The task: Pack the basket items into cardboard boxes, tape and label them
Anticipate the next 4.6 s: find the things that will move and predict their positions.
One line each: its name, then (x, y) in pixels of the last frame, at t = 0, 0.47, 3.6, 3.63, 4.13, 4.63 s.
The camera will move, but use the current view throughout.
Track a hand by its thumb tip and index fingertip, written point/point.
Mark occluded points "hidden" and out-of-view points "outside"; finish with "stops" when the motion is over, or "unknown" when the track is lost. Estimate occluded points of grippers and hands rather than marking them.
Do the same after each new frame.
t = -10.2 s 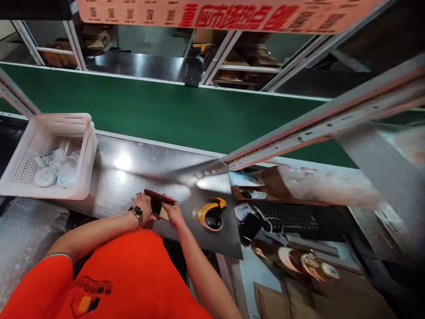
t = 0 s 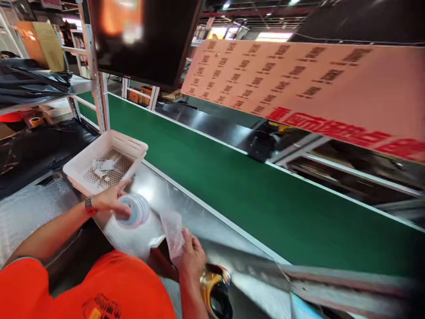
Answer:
round container with blue label: (131, 210) (154, 245) hidden hidden hidden hidden
clear bubble wrap pouch: hidden (167, 236) hidden hidden hidden (203, 265)
left hand: (131, 212)/(130, 181) (158, 252)/(153, 236) unknown

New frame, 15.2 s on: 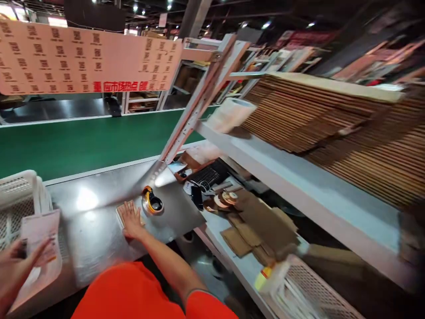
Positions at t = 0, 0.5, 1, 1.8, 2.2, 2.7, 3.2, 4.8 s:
white shipping label: hidden (152, 259) (186, 246) (198, 248) (200, 248) (207, 252) (218, 258) (177, 246)
right hand: (124, 231)/(119, 208) (162, 252)/(163, 252) (210, 262)/(198, 263) (229, 274)/(216, 271) (229, 273)/(216, 271) (240, 281)/(224, 275) (249, 288)/(232, 283) (172, 257)/(170, 253)

